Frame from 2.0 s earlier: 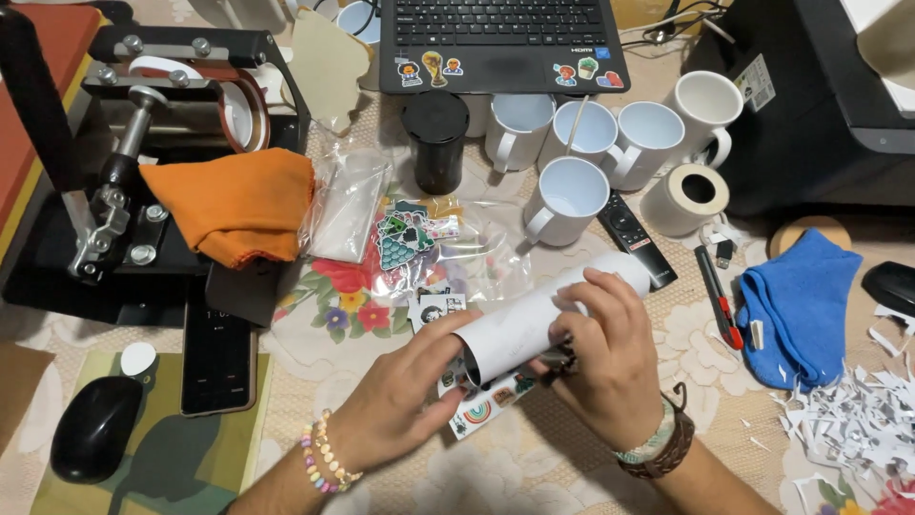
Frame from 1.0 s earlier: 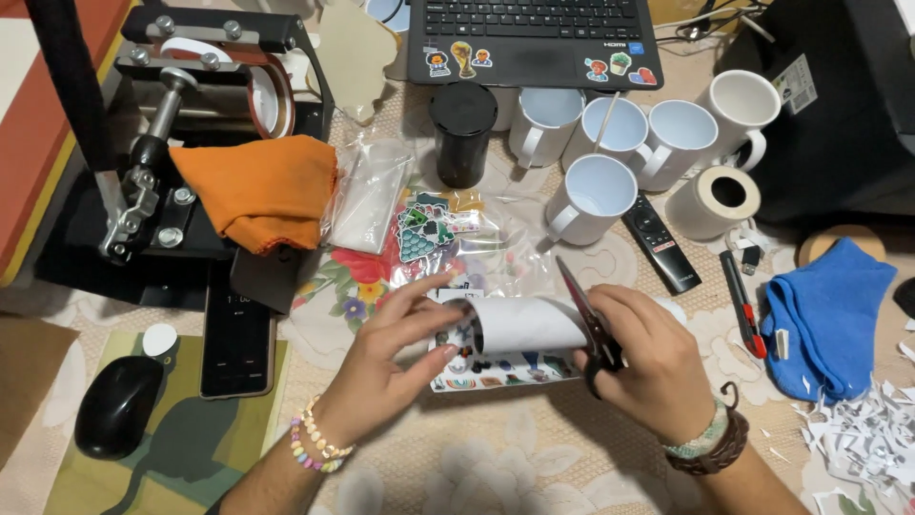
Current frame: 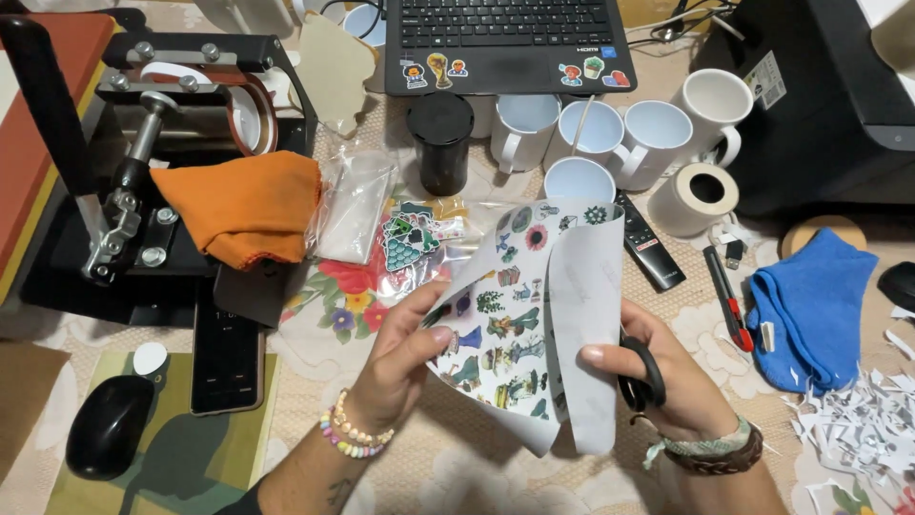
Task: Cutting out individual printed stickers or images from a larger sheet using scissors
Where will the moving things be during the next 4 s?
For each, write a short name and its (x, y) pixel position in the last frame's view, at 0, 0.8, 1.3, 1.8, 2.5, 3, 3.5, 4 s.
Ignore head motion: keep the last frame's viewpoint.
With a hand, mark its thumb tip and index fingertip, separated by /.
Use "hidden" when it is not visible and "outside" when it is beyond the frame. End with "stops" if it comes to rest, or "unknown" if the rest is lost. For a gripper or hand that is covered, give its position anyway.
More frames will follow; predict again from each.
curled sheet of colorful stickers: (529, 322) (540, 290) (548, 286) (542, 291) (539, 291) (535, 291) stops
black-handled scissors: (638, 360) (637, 327) (650, 325) (648, 326) (643, 324) (635, 325) (597, 341) (577, 359)
left hand: (448, 336)/(472, 295) (453, 310)/(465, 300) (460, 345)/(459, 255) (451, 348)/(450, 254) (450, 346)/(451, 253) (450, 342)/(452, 252) (449, 342)/(500, 287) (520, 356)/(477, 268)
right hand: (586, 353)/(566, 304) (579, 336)/(611, 299) (596, 333)/(614, 275) (598, 332)/(599, 286) (594, 334)/(598, 284) (585, 336)/(593, 284) (546, 347)/(566, 304) (526, 363)/(551, 318)

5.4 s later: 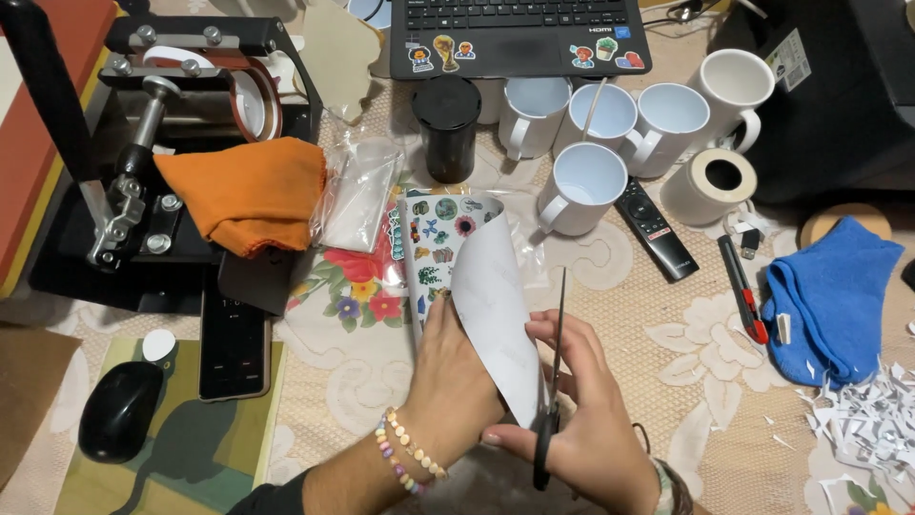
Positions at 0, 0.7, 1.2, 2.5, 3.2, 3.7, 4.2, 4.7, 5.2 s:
curled sheet of colorful stickers: (475, 293) (499, 289) (549, 291) (627, 220) (741, 326) (766, 293) stops
black-handled scissors: (552, 393) (643, 353) (707, 286) (647, 346) (866, 343) (584, 358) (637, 307) (599, 357) (603, 358)
black-and-white "Justicia por el Padre" portrait sticker: hidden hidden hidden hidden (452, 306) (460, 288) (544, 301) (560, 303) (569, 310)
left hand: (512, 357)/(514, 338) (507, 335)/(534, 301) (443, 356)/(516, 295) (538, 327)/(522, 273) (440, 313)/(435, 300) (463, 298)/(453, 295) (559, 319)/(547, 331) (585, 316)/(556, 358) (587, 319)/(561, 369)
right hand: (489, 436)/(526, 329) (597, 354)/(623, 324) (665, 284)/(684, 262) (592, 333)/(644, 306) (834, 367)/(852, 319) (540, 391)/(569, 355) (569, 323)/(601, 307) (537, 393)/(562, 385) (537, 390)/(563, 388)

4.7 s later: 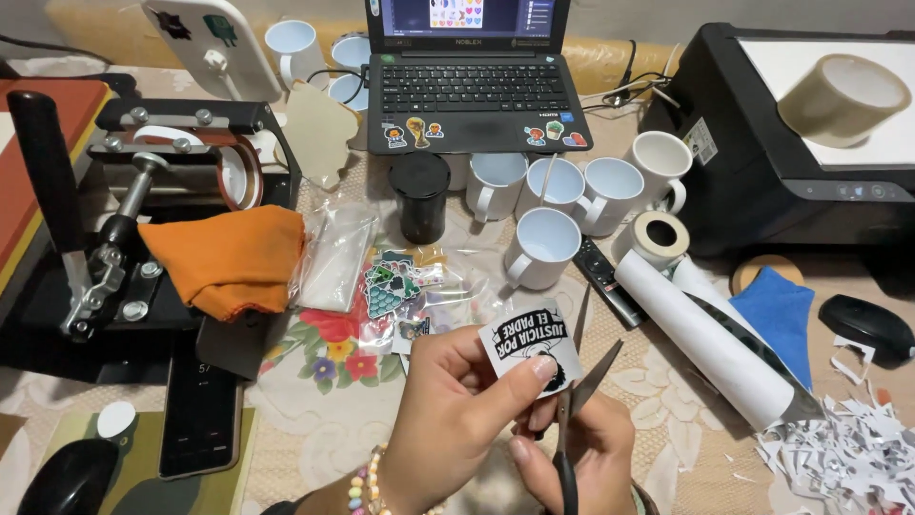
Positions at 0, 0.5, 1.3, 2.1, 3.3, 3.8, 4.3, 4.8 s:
black-and-white "Justicia por el Padre" portrait sticker: (532, 352) (538, 358) (541, 354) (538, 357) (518, 361) (520, 363) (524, 366) (529, 371)
left hand: (553, 364)/(531, 404) (555, 367)/(536, 415) (560, 364)/(534, 415) (564, 367)/(540, 409) (535, 380)/(520, 412) (531, 382)/(516, 402) (533, 390)/(526, 411) (537, 395)/(525, 407)
right hand: (515, 441)/(538, 433) (515, 438)/(539, 436) (516, 434)/(547, 440) (515, 438)/(547, 443) (508, 456)/(542, 451) (511, 461)/(547, 456) stops

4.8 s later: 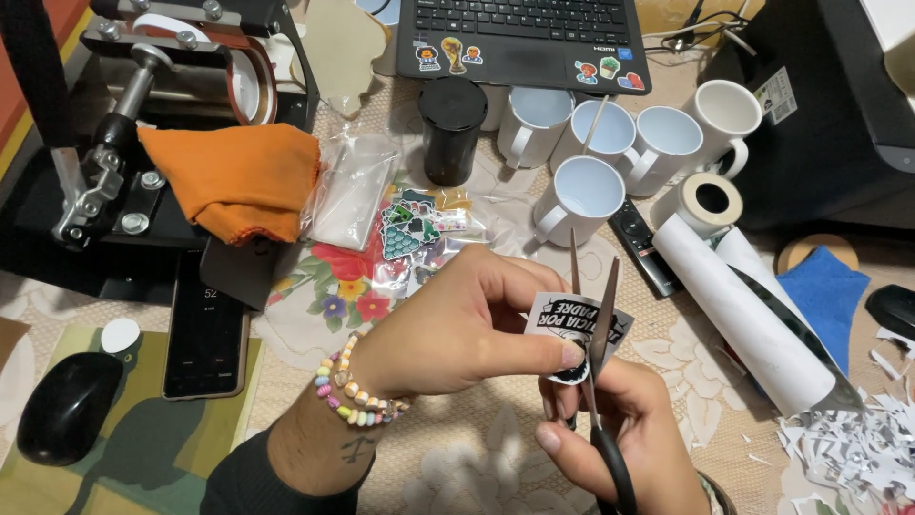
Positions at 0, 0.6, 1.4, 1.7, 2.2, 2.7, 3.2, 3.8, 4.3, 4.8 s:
black-handled scissors: (592, 372) (593, 370) (606, 369) (611, 365) (616, 361) (610, 360) (615, 359) (615, 358) (605, 365) (613, 360)
black-and-white "Justicia por el Padre" portrait sticker: (576, 333) (567, 336) (581, 342) (589, 345) (605, 351) (595, 354) (599, 365) (588, 366) (561, 348) (569, 340)
left hand: (583, 362)/(567, 373) (580, 310)/(572, 315) (583, 319)/(582, 321) (588, 324)/(579, 327) (590, 330)/(587, 335) (592, 309)/(593, 307) (597, 324)/(595, 330) (598, 314)/(590, 319) (600, 310)/(592, 305) (593, 319)/(597, 303)
right hand: (539, 426)/(572, 421) (543, 420)/(564, 413) (555, 415)/(575, 420) (556, 408)/(577, 423) (556, 399)/(580, 423) (552, 399)/(569, 408) (556, 405)/(588, 412) (563, 405)/(597, 419) (552, 410)/(581, 424) (558, 404)/(584, 409)

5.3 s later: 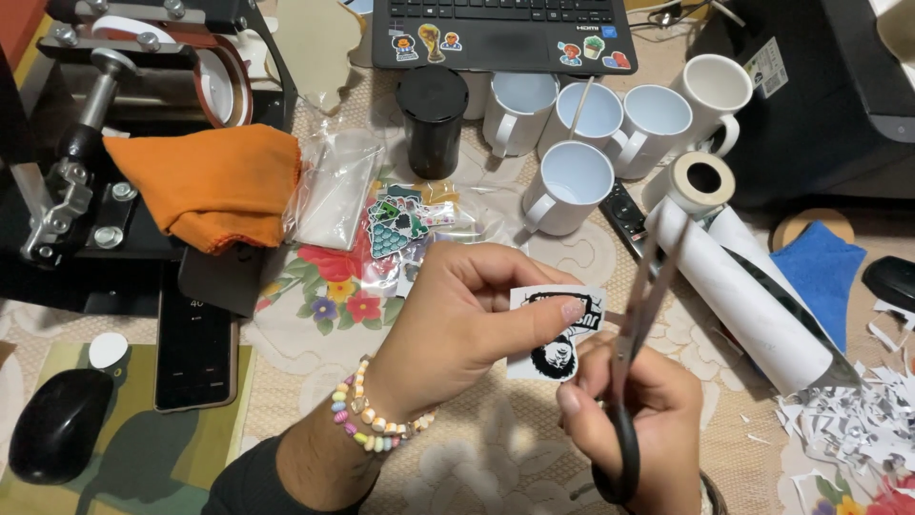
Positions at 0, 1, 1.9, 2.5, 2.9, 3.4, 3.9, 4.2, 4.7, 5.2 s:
black-handled scissors: (625, 348) (637, 366) (613, 348) (606, 363) (607, 368) (603, 370) (601, 367) (601, 365) (607, 358) (626, 342)
black-and-white "Justicia por el Padre" portrait sticker: (553, 332) (568, 302) (574, 305) (571, 306) (573, 309) (569, 313) (561, 319) (562, 321) (565, 329) (590, 304)
left hand: (579, 313)/(576, 305) (582, 301)/(574, 309) (592, 306)/(573, 330) (597, 310)/(569, 330) (597, 316)/(566, 340) (585, 316)/(547, 329) (583, 322)/(554, 337) (585, 325)/(555, 340) (586, 335)/(602, 304) (616, 351)/(596, 337)
right hand: (558, 387)/(595, 410) (559, 392)/(581, 397) (551, 381)/(572, 384) (546, 394)/(574, 401) (549, 399)/(580, 408) (548, 406)/(579, 419) (545, 399)/(577, 414) (545, 395)/(574, 407) (552, 386)/(569, 392) (576, 375)/(577, 366)

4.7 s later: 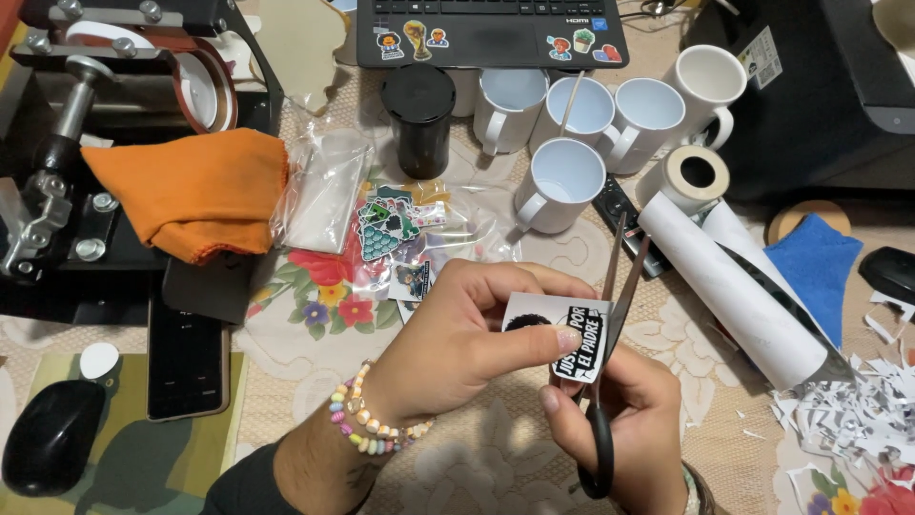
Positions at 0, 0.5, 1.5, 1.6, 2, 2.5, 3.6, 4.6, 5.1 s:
black-handled scissors: (600, 360) (620, 344) (619, 355) (617, 355) (615, 359) (609, 362) (607, 345) (623, 355) (630, 394)
black-and-white "Justicia por el Padre" portrait sticker: (556, 335) (581, 310) (574, 300) (575, 299) (588, 293) (588, 294) (584, 299) (597, 314) (616, 359)
left hand: (577, 341)/(593, 308) (607, 358)/(587, 343) (586, 319)/(565, 354) (581, 315)/(567, 339) (580, 309)/(569, 313) (572, 311)/(559, 305) (595, 325)/(573, 359) (610, 342)/(587, 374) (598, 382)/(579, 378)
right hand: (546, 390)/(564, 395) (570, 377)/(571, 369) (560, 388)/(590, 400) (560, 386)/(591, 401) (556, 397)/(590, 411) (551, 401)/(590, 418) (550, 373)/(578, 382) (568, 392)/(596, 395) (598, 449)/(635, 462)

